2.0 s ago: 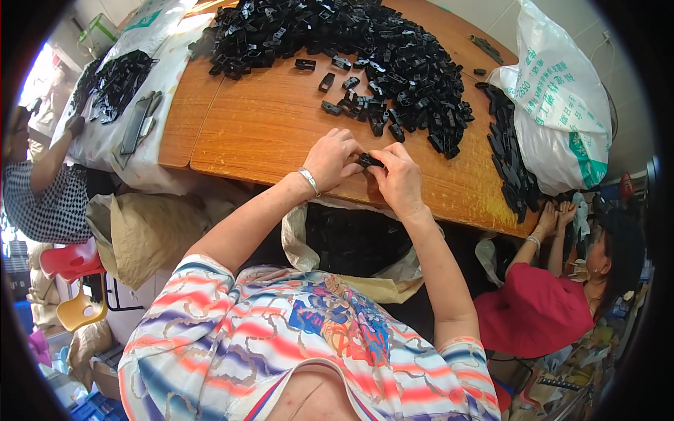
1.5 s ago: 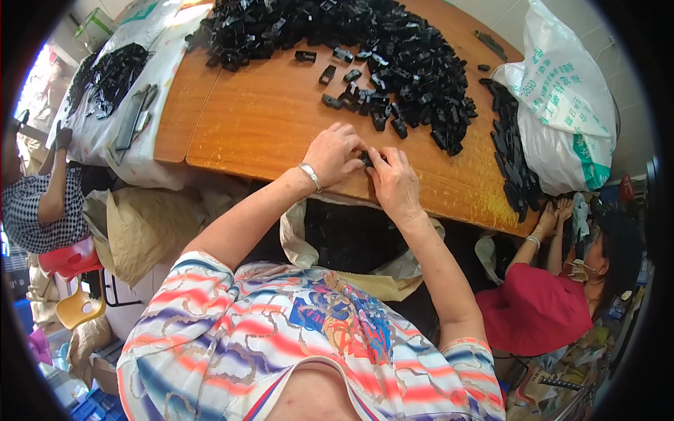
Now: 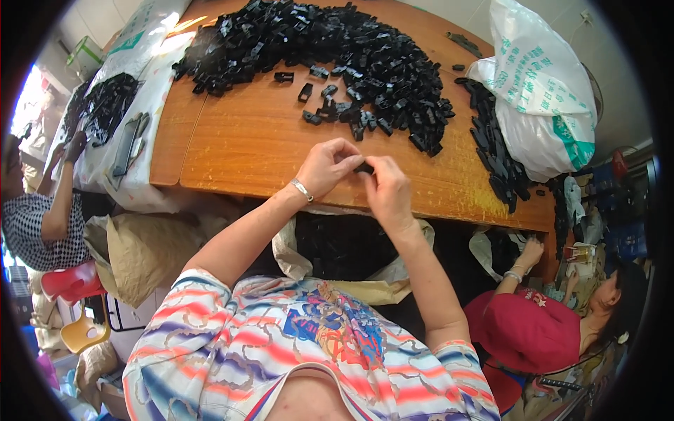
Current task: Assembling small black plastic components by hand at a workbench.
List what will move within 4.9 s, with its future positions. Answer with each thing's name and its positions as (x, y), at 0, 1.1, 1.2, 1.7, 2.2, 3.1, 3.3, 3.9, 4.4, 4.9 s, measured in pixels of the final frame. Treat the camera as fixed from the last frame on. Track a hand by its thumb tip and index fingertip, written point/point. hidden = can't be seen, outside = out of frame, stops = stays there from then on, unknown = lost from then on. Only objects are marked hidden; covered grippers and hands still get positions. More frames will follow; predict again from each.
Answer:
black plastic buckle frame: (360, 166) (345, 222) hidden hidden hidden hidden hidden hidden hidden hidden
black plastic buckle insert: (369, 168) (355, 222) hidden hidden hidden hidden hidden hidden hidden hidden
black plastic buckle frame: (358, 133) (358, 133) (357, 134) (359, 146) (352, 161) (344, 171) (337, 228) hidden hidden hidden
black plastic buckle insert: (384, 126) (384, 126) (384, 126) (382, 130) (380, 162) (344, 172) (334, 228) hidden hidden hidden
black plastic buckle piece: (312, 118) (312, 118) (312, 118) (312, 118) (312, 118) (312, 118) (311, 121) (324, 139) (341, 145) hidden
black plastic buckle insert: hidden hidden hidden hidden (368, 121) (368, 121) (368, 121) (368, 127) (348, 161) (353, 147)
black plastic buckle frame: hidden hidden hidden hidden hidden hidden hidden (329, 116) (329, 116) (330, 157)
left hand: (359, 160)/(355, 156) (343, 148)/(352, 138) (346, 136)/(359, 128) (350, 147)/(354, 138) (342, 171)/(345, 157) (339, 171)/(339, 158) (315, 128)/(318, 114) (326, 148)/(320, 135) (326, 119)/(322, 111) (325, 160)/(324, 141)
right hand: (365, 172)/(368, 157) (357, 224)/(359, 210) (366, 204)/(369, 192) (387, 135)/(389, 125) (382, 168)/(383, 154) (356, 182)/(353, 168) (352, 224)/(352, 210) (376, 130)/(376, 122) (343, 169)/(353, 157) (354, 156)/(355, 142)

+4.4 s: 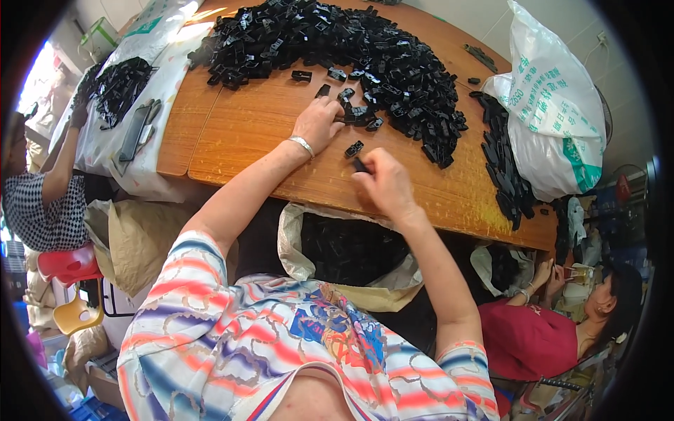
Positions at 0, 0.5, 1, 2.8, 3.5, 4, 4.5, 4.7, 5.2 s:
black plastic buckle insert: (360, 166) (365, 152) (345, 164) hidden hidden hidden hidden hidden hidden
black plastic buckle frame: (343, 119) (342, 160) (336, 161) hidden hidden hidden hidden hidden hidden
black plastic buckle frame: hidden hidden hidden (359, 111) (359, 111) (359, 111) (357, 109) (361, 112) (354, 148)
black plastic buckle insert: hidden hidden hidden (378, 124) (378, 124) (378, 124) (378, 124) (380, 125) (380, 160)
left hand: (340, 122)/(338, 114) (336, 163)/(337, 144) (334, 168)/(338, 141) (332, 152)/(331, 140) (334, 152)/(333, 142) (335, 155)/(334, 144) (355, 114)/(351, 104) (357, 113)/(351, 109) (346, 152)/(347, 138)
right hand: (354, 173)/(365, 162) (366, 161)/(368, 147) (351, 170)/(346, 158) (347, 150)/(347, 138) (350, 153)/(350, 141) (347, 159)/(341, 146) (368, 210)/(368, 198) (384, 141)/(382, 132) (375, 165)/(388, 158)

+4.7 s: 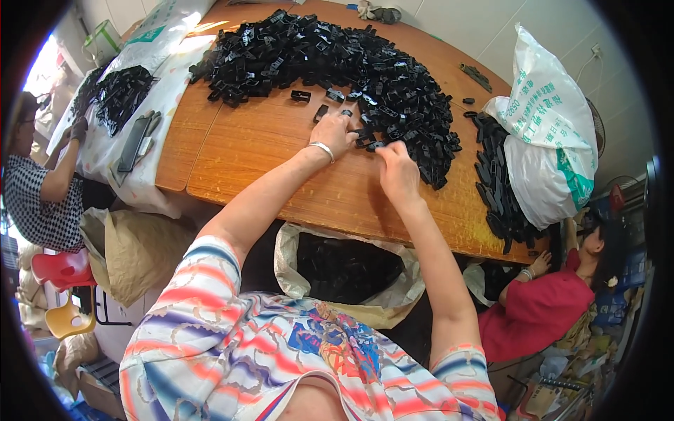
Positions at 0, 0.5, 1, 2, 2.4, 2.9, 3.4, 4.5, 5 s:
black plastic buckle frame: (357, 133) (349, 168) (349, 171) (341, 171) (340, 170) hidden hidden hidden hidden
black plastic buckle insert: (375, 146) (375, 180) (371, 185) (348, 171) (347, 171) hidden hidden hidden hidden
black plastic buckle frame: hidden (367, 144) (367, 144) (367, 144) (367, 144) (367, 144) (365, 163) (362, 178) hidden
black plastic buckle insert: hidden hidden hidden hidden hidden hidden (402, 143) (368, 181) hidden
left hand: (353, 133)/(346, 129) (341, 172)/(343, 158) (339, 178)/(339, 165) (337, 177)/(337, 167) (338, 176)/(338, 166) (352, 160)/(351, 145) (355, 165)/(355, 156) (356, 171)/(358, 164) (367, 149)/(366, 138)
right hand: (378, 161)/(377, 152) (370, 185)/(382, 178) (359, 190)/(380, 193) (351, 176)/(349, 163) (350, 180)/(346, 163) (355, 238)/(356, 222) (392, 154)/(398, 148) (366, 190)/(368, 174) (418, 176)/(423, 168)

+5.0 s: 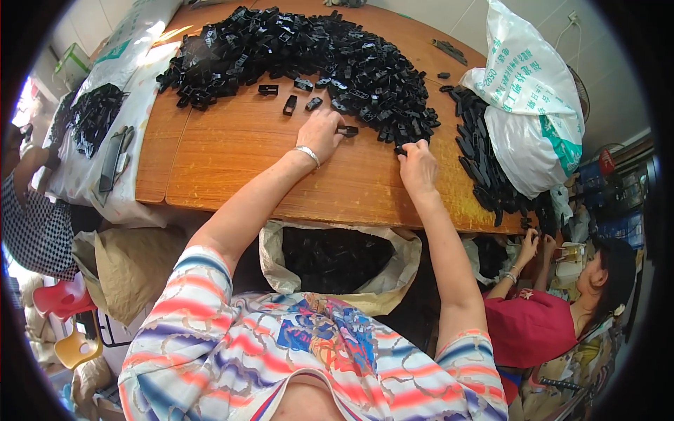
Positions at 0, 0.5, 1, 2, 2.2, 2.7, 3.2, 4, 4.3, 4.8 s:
black plastic buckle frame: (347, 131) (351, 172) (350, 168) hidden hidden hidden hidden hidden hidden hidden
black plastic buckle insert: (401, 151) (378, 161) (360, 168) hidden hidden hidden hidden hidden hidden hidden
black plastic buckle frame: (290, 105) (290, 105) (290, 105) (289, 109) (296, 119) (320, 143) (307, 143) (304, 143) (301, 143) (305, 148)
black plastic buckle insert: (313, 104) (313, 104) (313, 104) (313, 104) (314, 112) (346, 151) (328, 143) (314, 141) (312, 142) (312, 148)
left hand: (341, 135)/(340, 124) (343, 175)/(346, 162) (344, 172)/(345, 160) (288, 109)/(298, 104) (291, 124)/(303, 116) (314, 150)/(323, 134) (302, 148)/(298, 137) (303, 148)/(301, 140) (302, 149)/(301, 140) (309, 139)/(301, 141)
right hand: (398, 156)/(402, 148) (383, 163)/(384, 154) (361, 173)/(359, 159) (327, 125)/(320, 119) (320, 113)/(313, 109) (344, 150)/(344, 145) (330, 150)/(327, 135) (317, 147)/(318, 141) (315, 149)/(318, 144) (314, 154)/(316, 145)

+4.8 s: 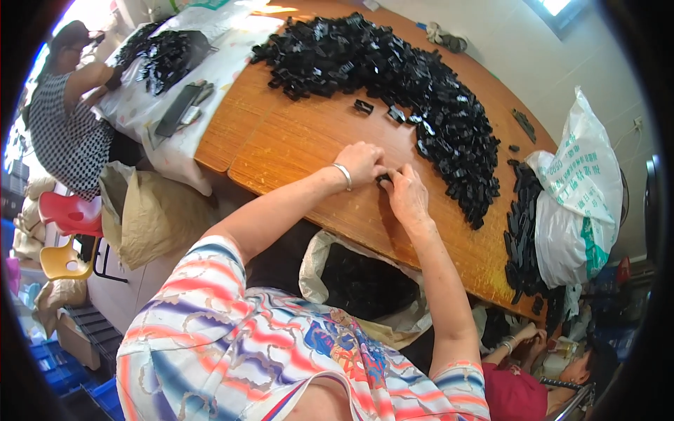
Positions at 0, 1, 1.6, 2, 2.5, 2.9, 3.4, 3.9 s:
pile of black plastic parts: (400, 82) (397, 85) (396, 96) (404, 103) (399, 107) (405, 109) (403, 108) (406, 115)
left hand: (385, 169)/(376, 166) (302, 35)/(295, 31) (346, 73)/(339, 65) (395, 107)/(388, 92) (307, 36)/(299, 23) (324, 41)/(318, 39) (361, 72)/(355, 62) (378, 97)/(376, 78)
right hand: (385, 184)/(389, 176) (378, 274)/(379, 270) (371, 269)/(372, 264) (369, 264)/(370, 259) (368, 241)/(366, 235) (369, 241)/(368, 234) (366, 232)/(365, 227) (361, 220)/(360, 214)

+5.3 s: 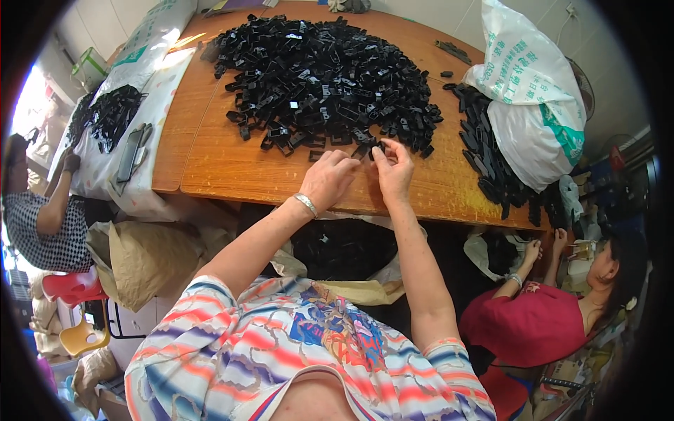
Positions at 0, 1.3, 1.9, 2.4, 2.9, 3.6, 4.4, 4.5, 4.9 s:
black plastic buckle frame: (356, 156) (371, 182) (366, 181) (362, 214) hidden hidden hidden hidden hidden
black plastic buckle insert: hidden (417, 172) (375, 184) (370, 218) hidden hidden hidden hidden hidden
black plastic buckle frame: hidden (366, 150) (366, 150) (368, 149) (375, 180) (371, 181) hidden hidden hidden
black plastic buckle insert: hidden hidden hidden hidden (418, 145) (380, 183) hidden hidden hidden
black plastic buckle frame: hidden (320, 153) (320, 153) (320, 153) (320, 153) (320, 153) (357, 168) (371, 177) (373, 177)
left hand: (353, 177)/(358, 163) (360, 184)/(364, 171) (360, 186)/(364, 174) (365, 169)/(361, 157) (364, 182)/(366, 172) (365, 183)/(367, 173) (348, 172)/(351, 162) (359, 179)/(365, 169) (363, 181)/(367, 168)
right hand: (374, 150)/(383, 144) (417, 177)/(420, 168) (382, 188)/(377, 175) (375, 225)/(373, 211) (413, 149)/(421, 142) (382, 189)/(380, 176) (408, 158)/(407, 152) (410, 145)/(410, 137) (407, 152)/(414, 142)

